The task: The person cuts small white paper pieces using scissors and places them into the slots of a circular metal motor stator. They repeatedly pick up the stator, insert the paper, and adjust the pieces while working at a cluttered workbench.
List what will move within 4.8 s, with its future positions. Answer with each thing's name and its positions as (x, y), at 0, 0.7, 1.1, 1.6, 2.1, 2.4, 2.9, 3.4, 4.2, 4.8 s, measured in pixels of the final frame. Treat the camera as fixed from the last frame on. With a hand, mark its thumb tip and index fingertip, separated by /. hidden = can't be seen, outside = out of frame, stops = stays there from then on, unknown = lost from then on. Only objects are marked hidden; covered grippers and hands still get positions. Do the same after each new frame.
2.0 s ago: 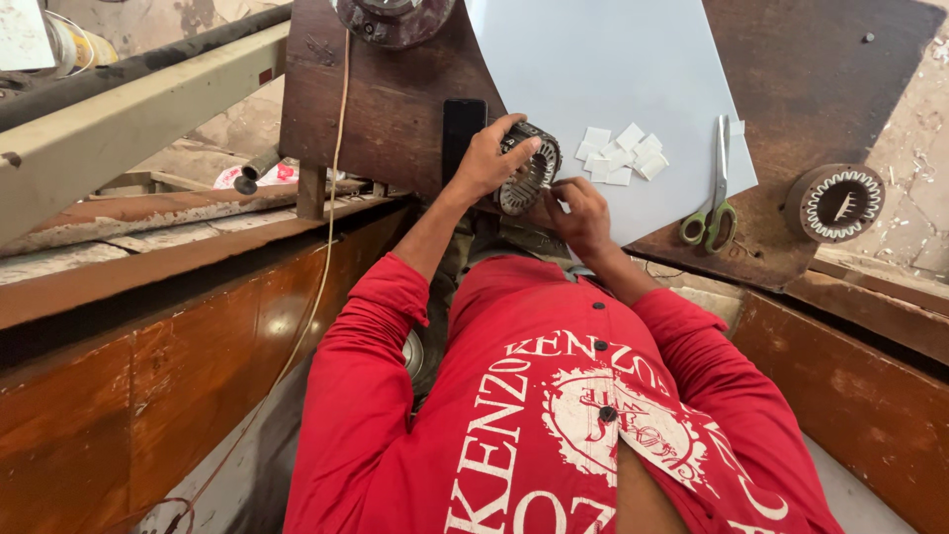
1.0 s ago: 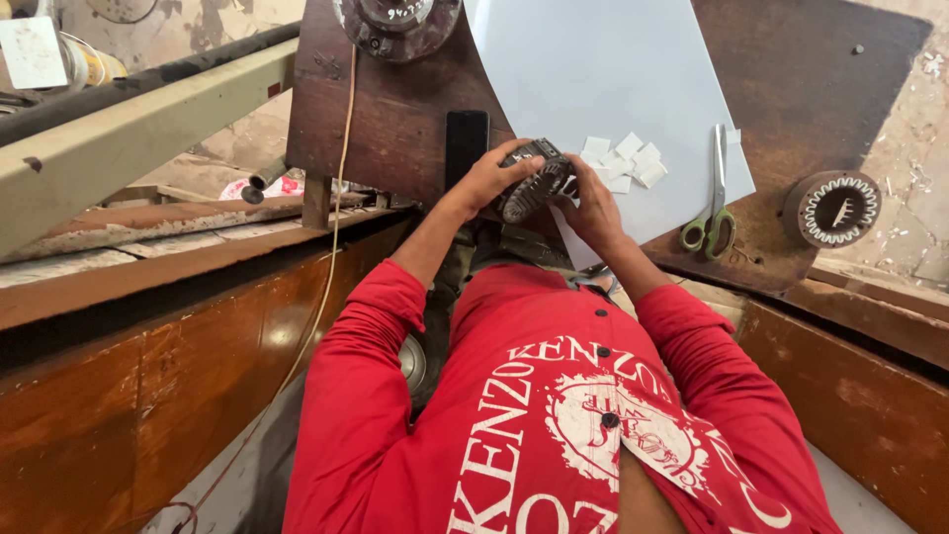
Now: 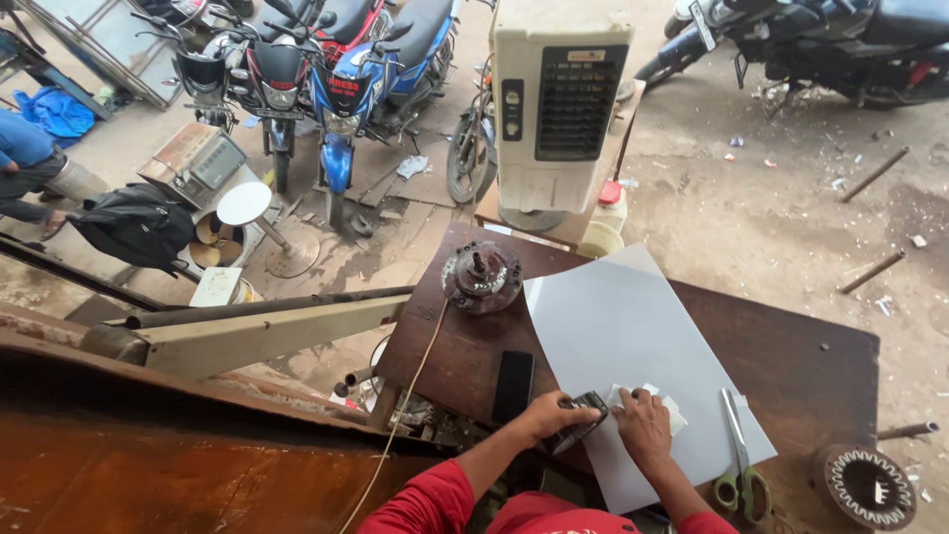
dark ribbed metal motor stator with white lettering: (578, 420) (589, 415) (598, 418) (584, 418) (588, 420) (591, 411) (593, 418) (587, 377) (590, 420) (587, 416)
small white paper piece: hidden hidden (665, 381) (639, 402) (611, 424) (612, 423) hidden hidden hidden (618, 448)
left hand: (593, 415)/(573, 407) (602, 425)/(585, 417) (608, 428)/(589, 430) (602, 406)/(598, 419) (607, 408)/(607, 413) (607, 399)/(605, 409) (612, 404)/(612, 410) (605, 367)/(604, 377) (602, 404)/(596, 406) (595, 386)/(590, 405)
right hand: (614, 406)/(622, 389) (621, 391)/(634, 380) (660, 378)/(658, 361) (626, 423)/(622, 417) (599, 421)/(610, 402) (597, 410)/(607, 396) (604, 387)/(614, 382) (634, 404)/(640, 402) (594, 418)/(600, 415) (600, 426)/(605, 424)

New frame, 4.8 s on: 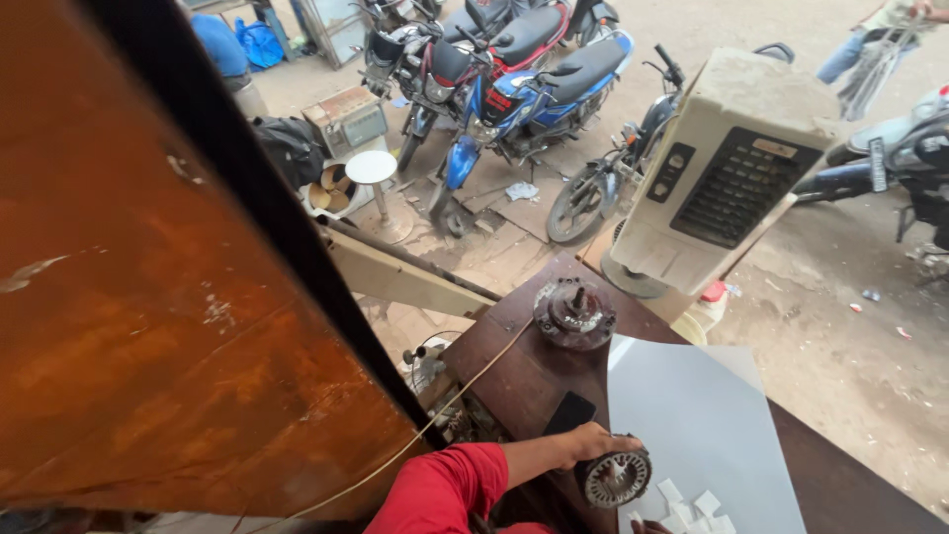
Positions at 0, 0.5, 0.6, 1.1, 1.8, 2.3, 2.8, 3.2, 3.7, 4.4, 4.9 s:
dark ribbed metal motor stator with white lettering: (614, 473) (606, 444) (606, 450) (613, 457) (613, 467) (610, 472) (606, 479) (604, 478) (604, 472) stops
small white paper piece: (635, 518) (624, 485) (620, 493) (625, 495) (611, 501) hidden hidden hidden hidden hidden hidden
left hand: (636, 449)/(620, 465) (622, 417)/(616, 430) (621, 422)/(615, 435) (623, 435)/(613, 449) (625, 446)/(610, 461) (621, 454)/(616, 466) (620, 474)/(605, 473) (619, 471)/(602, 455) (614, 464)/(603, 451) (627, 475)/(607, 463) (625, 475)/(606, 462)
right hand: (625, 488)/(631, 489) (625, 492)/(631, 493) (622, 499)/(627, 499) (624, 511)/(629, 507) (603, 502)/(609, 503) (607, 511)/(612, 501) (607, 505)/(647, 486) (600, 506)/(649, 487) (595, 495)/(638, 476) (922, 525)/outside outside

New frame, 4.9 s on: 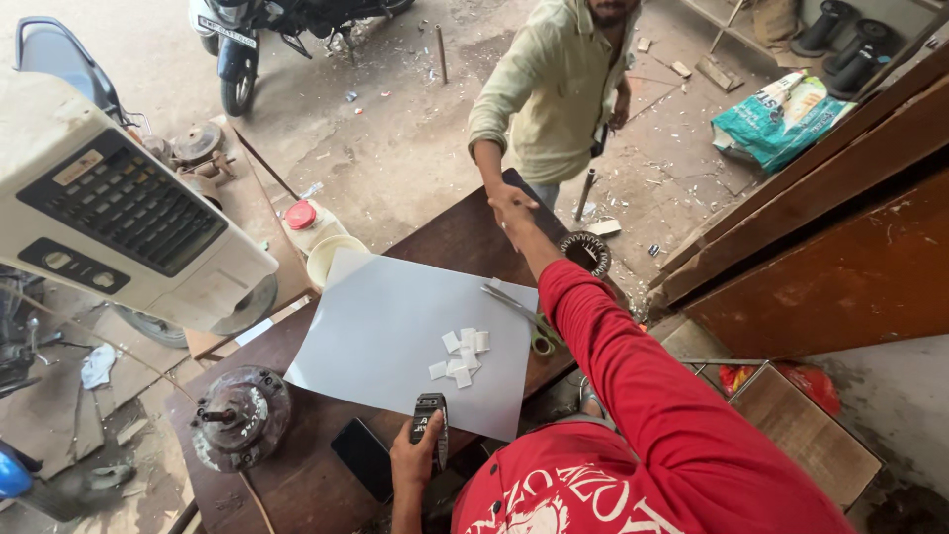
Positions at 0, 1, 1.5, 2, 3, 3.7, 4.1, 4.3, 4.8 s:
dark ribbed metal motor stator with white lettering: (430, 427) (434, 423) (424, 421) (395, 418) (399, 429) (406, 428) (405, 425) (400, 424) (397, 417)
left hand: (437, 415)/(428, 421) (437, 410)/(430, 410) (427, 404)/(429, 406) (424, 411)/(417, 431) (399, 419)/(412, 416) (411, 421)/(394, 412) (412, 420)/(391, 410) (411, 415)/(401, 405) (415, 406)/(419, 421)
right hand: (535, 192)/(524, 248) (644, 140)/(630, 152) (682, 183)/(695, 194) (566, 217)/(552, 225) (443, 435)/(421, 384) (447, 429)/(431, 383) (444, 425)/(427, 383) (443, 358)/(437, 349) (425, 349)/(423, 337)

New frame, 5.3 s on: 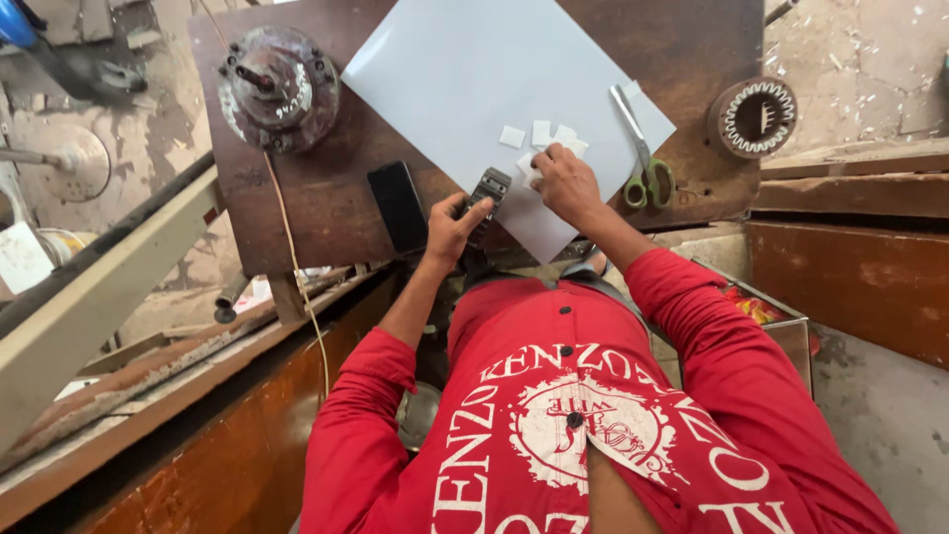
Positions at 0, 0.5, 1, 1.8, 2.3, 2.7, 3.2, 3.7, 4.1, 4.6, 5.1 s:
dark ribbed metal motor stator with white lettering: (482, 202) (487, 190) (480, 198) (479, 210) (473, 221) (473, 212) (473, 212) (456, 193) stops
small white paper piece: hidden hidden hidden (578, 105) (537, 146) (498, 184) (503, 187) (501, 210) (492, 206) hidden hidden
left hand: (488, 201)/(480, 216) (491, 198)/(489, 206) (483, 191)/(481, 200) (490, 194)/(471, 178) (507, 195)/(492, 170) (487, 174)/(491, 167) (495, 183)/(489, 181) (455, 174)/(442, 153) (462, 183)/(447, 158) (464, 186)/(446, 156) (458, 194)/(458, 165)
right hand: (533, 185)/(535, 165) (541, 162)/(545, 145) (545, 156)/(548, 141) (583, 99)/(587, 99) (534, 150)/(526, 141) (499, 217)/(505, 188) (514, 193)/(516, 186) (509, 220)/(512, 216) (499, 211)/(500, 206) (494, 218)/(492, 196) (500, 207)/(502, 157)

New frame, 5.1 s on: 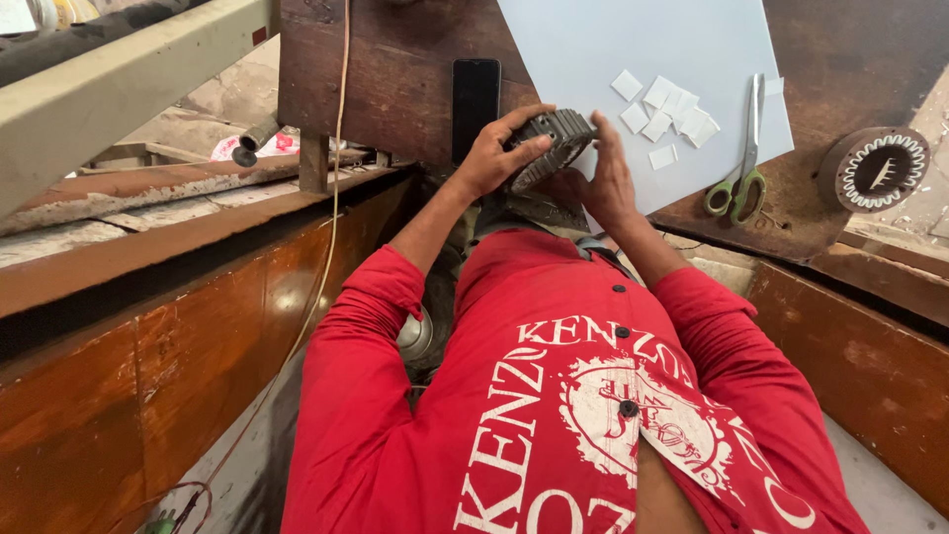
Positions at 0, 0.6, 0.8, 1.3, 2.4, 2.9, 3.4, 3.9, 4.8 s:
dark ribbed metal motor stator with white lettering: (549, 148) (551, 152) (554, 154) (548, 133) (556, 135) (559, 132) (576, 155) (580, 125) (580, 125)
left hand: (546, 147)/(552, 113) (542, 138)/(539, 130) (546, 139)/(539, 119) (556, 117)/(536, 116) (576, 135)/(534, 125) (573, 132)/(530, 125) (593, 167)/(593, 149) (611, 156)/(610, 150) (613, 178)/(616, 170)
right hand: (569, 173)/(602, 121) (560, 174)/(592, 118) (561, 172)/(594, 115) (566, 165)/(583, 149) (563, 160)/(569, 151) (562, 156)/(569, 147) (641, 198)/(633, 198) (657, 181)/(651, 163) (622, 188)/(626, 171)

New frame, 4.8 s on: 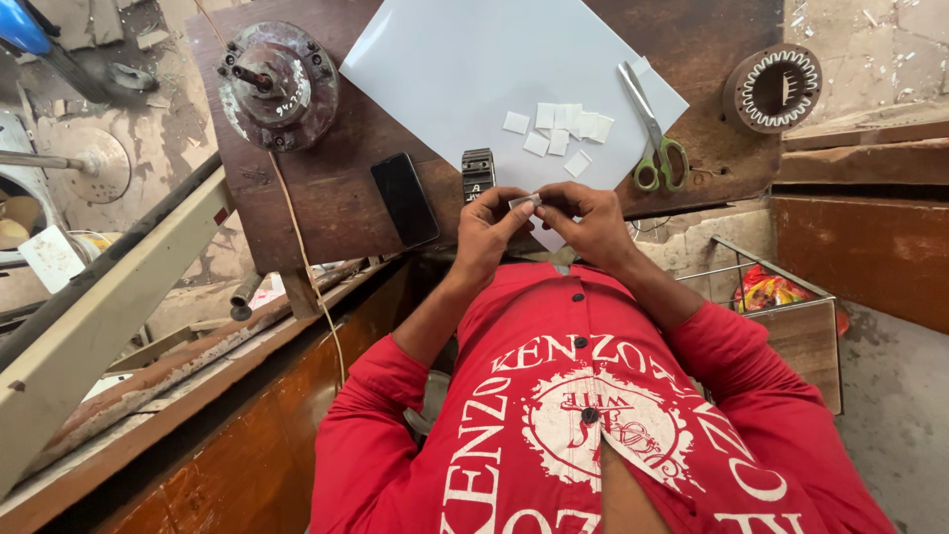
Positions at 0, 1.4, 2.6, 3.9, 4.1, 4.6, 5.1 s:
dark ribbed metal motor stator with white lettering: (477, 177) (464, 191) (471, 209) (466, 207) (464, 210) (464, 211) (449, 184)
small white paper piece: (525, 200) (532, 198) (501, 223) (525, 180) (510, 216) (503, 223) (491, 223)
left hand: (528, 206)/(530, 197) (441, 150)/(468, 166) (479, 174)/(487, 200) (464, 172)/(484, 188) (461, 174)/(482, 190) (463, 177)/(481, 195) (399, 203)/(442, 201)
right hand: (541, 211)/(539, 195) (535, 208)/(544, 203) (508, 228)/(503, 217) (533, 190)/(532, 175) (518, 225)/(521, 215) (513, 230)/(515, 224) (498, 232)/(510, 230)

